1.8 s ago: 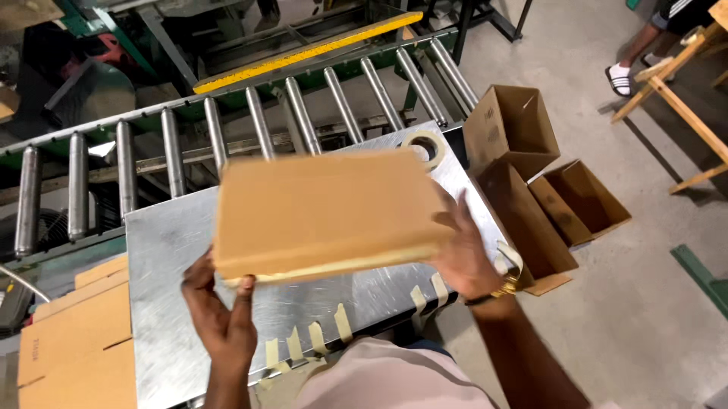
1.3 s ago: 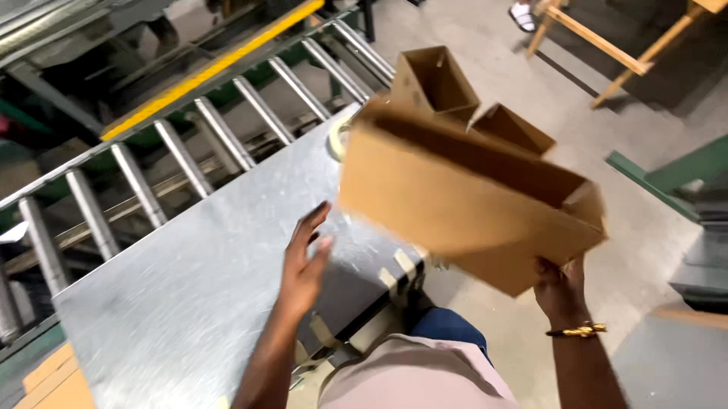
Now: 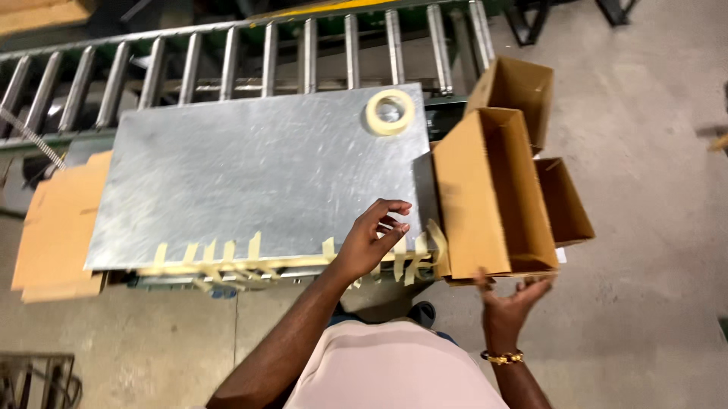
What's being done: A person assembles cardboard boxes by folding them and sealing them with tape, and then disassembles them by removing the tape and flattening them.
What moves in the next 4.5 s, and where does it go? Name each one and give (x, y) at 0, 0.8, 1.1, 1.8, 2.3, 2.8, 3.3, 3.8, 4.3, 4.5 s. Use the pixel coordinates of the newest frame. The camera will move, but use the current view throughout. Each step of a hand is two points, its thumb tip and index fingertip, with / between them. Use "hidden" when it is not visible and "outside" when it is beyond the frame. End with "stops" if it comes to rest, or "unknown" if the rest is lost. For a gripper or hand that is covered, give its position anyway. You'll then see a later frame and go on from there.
small printed cardboard box: (59, 229) (59, 229) (59, 229) (94, 223) (73, 225) (11, 183) (236, 172) (214, 146) (233, 149) (236, 147)
left hand: (404, 228)/(410, 209) (309, 252)/(310, 241) (186, 245)/(192, 236) (40, 251)/(39, 264) (20, 247)/outside outside (148, 170)/(135, 166) (139, 154)/(135, 127) (188, 146)/(167, 101) (188, 165)/(177, 146)
right hand: (477, 271)/(539, 267) (379, 278)/(388, 254) (253, 275)/(256, 246) (137, 271)/(146, 249) (163, 258)/(177, 240) (177, 234)/(201, 195) (278, 157)/(295, 132) (222, 141)/(246, 98) (221, 147)/(234, 122) (238, 137)/(242, 122)

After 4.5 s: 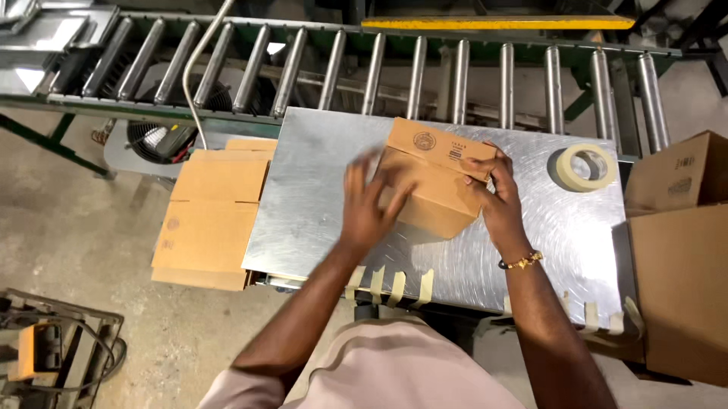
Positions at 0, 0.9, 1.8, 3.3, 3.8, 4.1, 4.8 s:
small printed cardboard box: (438, 180) (427, 176) (438, 180) (424, 190) (416, 208) (437, 231) (396, 223)
masking tape strip: (377, 284) (377, 284) (371, 302) (474, 150) (467, 149) (473, 152) (481, 164)
left hand: (407, 196)/(400, 174) (383, 316)/(365, 302) (368, 326)/(359, 327) (459, 129)/(459, 130) (457, 133)/(453, 135) (458, 135)/(453, 135) (468, 153)/(453, 152)
right hand: (468, 178)/(471, 162) (469, 177)/(476, 167) (467, 177)/(471, 166) (476, 163)/(485, 127) (504, 165)/(502, 165) (506, 183)/(505, 181) (529, 177)/(521, 169)

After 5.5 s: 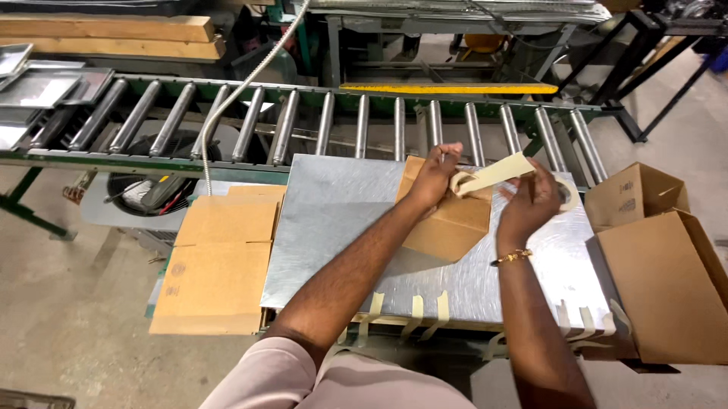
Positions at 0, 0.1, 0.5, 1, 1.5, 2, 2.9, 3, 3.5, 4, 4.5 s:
small printed cardboard box: (448, 216) (447, 217) (447, 217) (438, 211) (440, 215) (450, 192) stops
masking tape strip: (491, 174) (488, 175) (474, 173) (448, 172) (464, 170) (484, 183) (491, 208) (486, 218) (456, 276) (454, 276) (445, 278)
left hand: (461, 149)/(463, 152) (453, 143)/(456, 151) (452, 151)/(447, 149) (420, 136)/(394, 128) (476, 155)/(486, 159) (487, 175)/(489, 166) (373, 197)/(370, 191) (364, 205)/(362, 199) (470, 263)/(476, 253) (457, 313)/(455, 260) (444, 278)/(439, 274)
right hand: (527, 177)/(528, 162) (520, 179)/(524, 165) (504, 177)/(498, 174) (486, 181)/(480, 168) (490, 180)/(480, 165) (504, 185)/(497, 171) (598, 240)/(591, 214) (592, 240)/(585, 216) (477, 279)/(464, 249) (444, 270)/(443, 250) (442, 257)/(434, 261)

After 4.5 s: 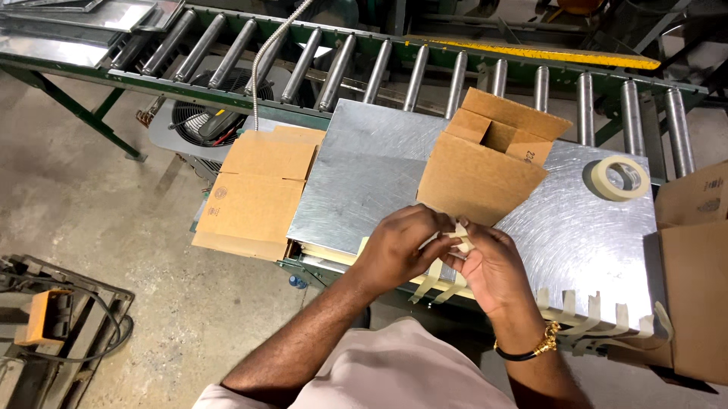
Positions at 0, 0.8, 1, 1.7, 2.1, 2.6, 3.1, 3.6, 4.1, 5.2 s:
masking tape strip: (461, 237) (390, 223) (361, 207) (358, 117) (355, 111) stops
masking tape strip: (363, 245) (363, 245) (363, 245) (363, 245) (363, 245) (363, 245) (365, 253) (371, 256) (468, 186) (492, 155)
left hand: (460, 238)/(455, 232) (394, 238)/(389, 207) (372, 212)/(363, 194) (354, 112)/(354, 111) (341, 104)/(352, 95) (334, 270)/(326, 276) (365, 265)/(357, 260) (365, 266)/(362, 272) (481, 179)/(476, 183) (539, 149)/(540, 148)
right hand: (465, 220)/(456, 223) (396, 207)/(399, 205) (381, 207)/(382, 202) (443, 213)/(437, 218) (454, 221)/(451, 223) (528, 185)/(593, 127) (530, 154)/(536, 150) (529, 152)/(533, 150) (525, 155)/(529, 150) (569, 150)/(564, 169)

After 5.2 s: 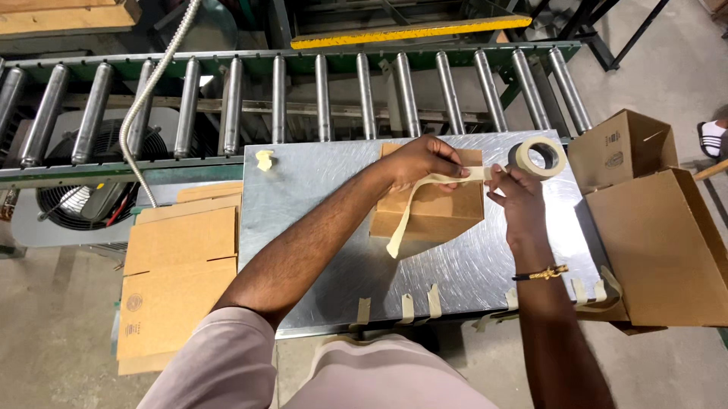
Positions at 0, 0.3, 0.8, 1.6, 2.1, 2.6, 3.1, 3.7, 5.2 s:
small printed cardboard box: (429, 195) (428, 195) (428, 197) (421, 204) (426, 199) (424, 200) (431, 197) (428, 192) (623, 253)
masking tape strip: (423, 187) (426, 198) (428, 193) (423, 188) (423, 176) (420, 183) (432, 185) (430, 178) (585, 306)
left hand: (466, 174)/(466, 171) (463, 178)/(465, 169) (458, 184)/(466, 172) (441, 197)/(452, 179) (379, 174)/(372, 162) (364, 181)/(359, 189) (392, 185)/(357, 167) (405, 171)/(382, 174) (533, 266)/(538, 219)
right hand: (492, 165)/(492, 184) (486, 176)/(486, 194) (481, 178)/(478, 195) (438, 203)/(464, 161) (440, 203)/(464, 164) (441, 202)/(465, 164) (441, 198)/(477, 159) (482, 173)/(461, 174) (638, 290)/(639, 277)

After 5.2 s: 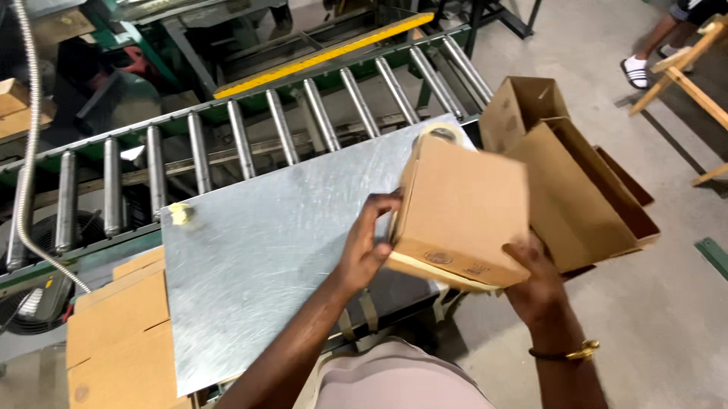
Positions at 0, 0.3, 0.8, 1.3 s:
small printed cardboard box: (464, 214) (505, 187) (502, 196) (437, 233)
left hand: (389, 250)/(401, 203) (458, 187)/(431, 173) (437, 242)/(430, 222) (133, 402)/outside
right hand: (515, 240)/(522, 227) (464, 246)/(535, 219) (489, 270)/(535, 250) (339, 340)/(325, 320)

